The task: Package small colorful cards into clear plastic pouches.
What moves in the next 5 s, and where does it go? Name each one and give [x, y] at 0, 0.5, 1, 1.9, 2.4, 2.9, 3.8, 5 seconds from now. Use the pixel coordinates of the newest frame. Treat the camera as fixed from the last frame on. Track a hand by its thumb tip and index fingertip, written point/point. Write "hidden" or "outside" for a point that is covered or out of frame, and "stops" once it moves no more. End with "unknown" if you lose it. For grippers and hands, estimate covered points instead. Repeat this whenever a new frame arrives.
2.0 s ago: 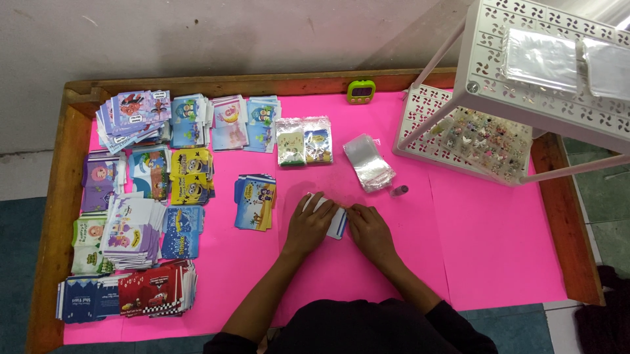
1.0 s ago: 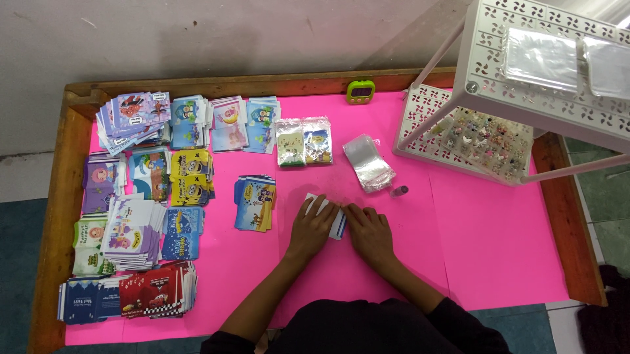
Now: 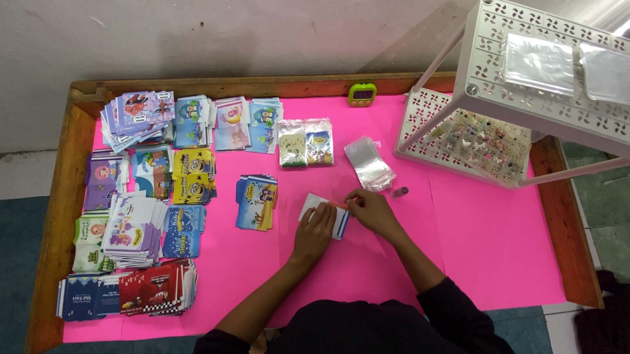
blue and yellow cartoon card envelope: [326, 216] [325, 216] [325, 216] [325, 215] [325, 216] [325, 216] [323, 215] [358, 190]
right hand: [347, 204]/[345, 201] [332, 205]/[339, 212] [343, 208]/[347, 217] [334, 203]/[340, 212] [336, 204]/[340, 213] [355, 213]/[360, 221] [355, 212]/[359, 220] [339, 213]/[345, 212]

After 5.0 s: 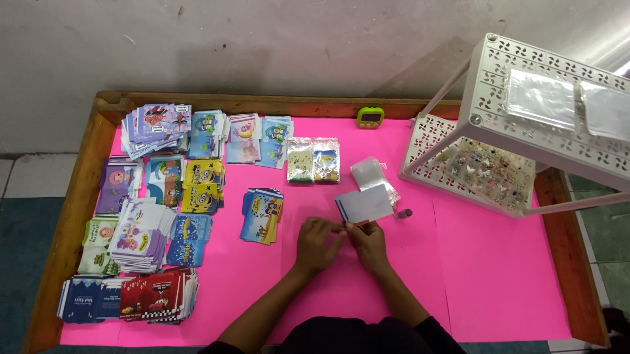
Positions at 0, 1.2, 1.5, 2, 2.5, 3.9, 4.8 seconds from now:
blue and yellow cartoon card envelope: [363, 206] [352, 207] [355, 210] [351, 214] [349, 217] [336, 208] [336, 211]
left hand: [345, 233]/[339, 232] [336, 226]/[332, 219] [338, 228]/[333, 214] [343, 232]/[337, 216] [331, 224]/[341, 217] [327, 216]/[326, 212] [325, 216]/[325, 215]
right hand: [344, 226]/[349, 227] [356, 209]/[351, 233] [358, 216]/[347, 213] [357, 225]/[371, 202] [356, 222]/[357, 203] [347, 224]/[360, 201] [344, 226]/[357, 208]

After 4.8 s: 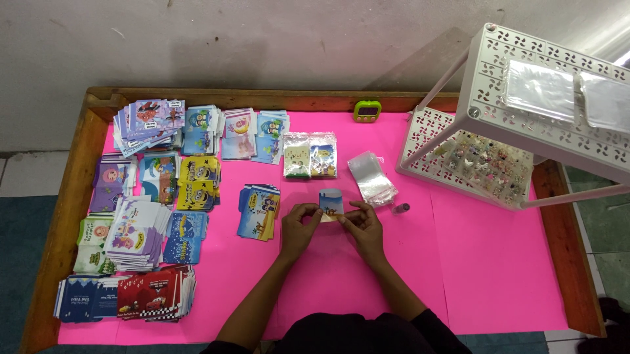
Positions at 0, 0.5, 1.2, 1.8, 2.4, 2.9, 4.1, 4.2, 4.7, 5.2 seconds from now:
blue and yellow cartoon card envelope: [331, 206] [337, 211] [339, 222] [339, 224] [336, 213] [335, 209] [335, 235] [335, 236] [334, 233] [318, 212]
left hand: [320, 211]/[320, 210] [326, 215]/[323, 214] [326, 221]/[326, 220] [325, 223]/[326, 222] [325, 218]/[325, 216] [324, 213]/[323, 213] [335, 218]/[333, 216] [335, 218]/[334, 217] [329, 214]/[330, 216] [305, 201]/[308, 204]
right hand: [340, 220]/[352, 202] [341, 219]/[353, 203] [343, 213]/[346, 220] [341, 213]/[346, 223] [338, 220]/[347, 206] [339, 219]/[349, 206] [339, 224]/[337, 225] [340, 224]/[338, 225] [340, 225]/[340, 228] [347, 224]/[346, 226]

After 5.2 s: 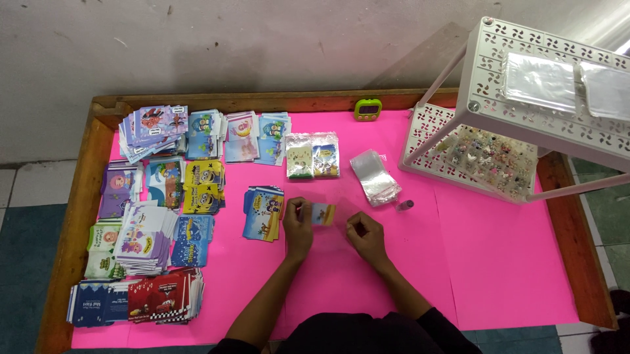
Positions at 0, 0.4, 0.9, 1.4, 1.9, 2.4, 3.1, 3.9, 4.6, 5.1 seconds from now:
blue and yellow cartoon card envelope: [319, 213] [346, 218] [339, 239] [326, 226] [335, 227] [343, 236] [342, 237] [336, 233] [332, 218] [343, 210]
left hand: [306, 203]/[309, 205] [356, 242]/[351, 226] [337, 218]/[337, 218] [312, 204]/[316, 208] [328, 211]/[331, 209] [339, 222]/[342, 218] [339, 223]/[342, 218] [328, 210]/[328, 212] [316, 203]/[318, 204] [331, 213]/[330, 210]
right hand: [349, 224]/[348, 226] [355, 211]/[348, 211] [342, 222]/[338, 227] [343, 224]/[341, 229] [342, 219]/[342, 218] [340, 219]/[342, 218] [343, 221]/[342, 218] [340, 221]/[339, 219] [337, 222]/[341, 219] [341, 223]/[355, 200]

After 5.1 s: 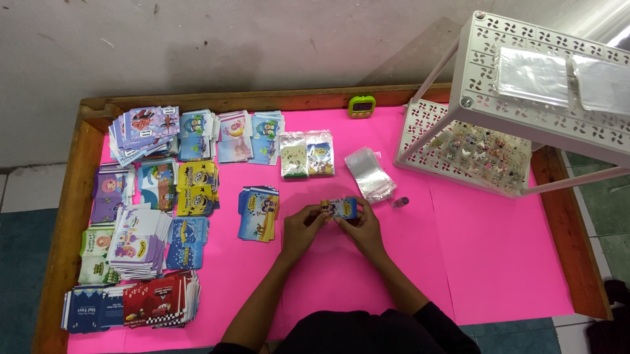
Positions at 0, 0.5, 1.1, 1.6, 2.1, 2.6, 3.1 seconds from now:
clear plastic pouch: hidden hidden hidden [369, 177] [325, 213] [312, 207] [315, 200]
left hand: [327, 212]/[326, 209] [331, 216]/[328, 211] [328, 218]/[327, 210] [330, 217]/[324, 202] [324, 208]/[317, 192] [307, 204]/[303, 192] [314, 207]/[310, 192]
right hand: [337, 221]/[351, 198] [339, 222]/[354, 196] [370, 212]/[372, 199] [358, 200]/[370, 187] [333, 226]/[328, 212] [331, 224]/[343, 209] [348, 212]/[350, 210]

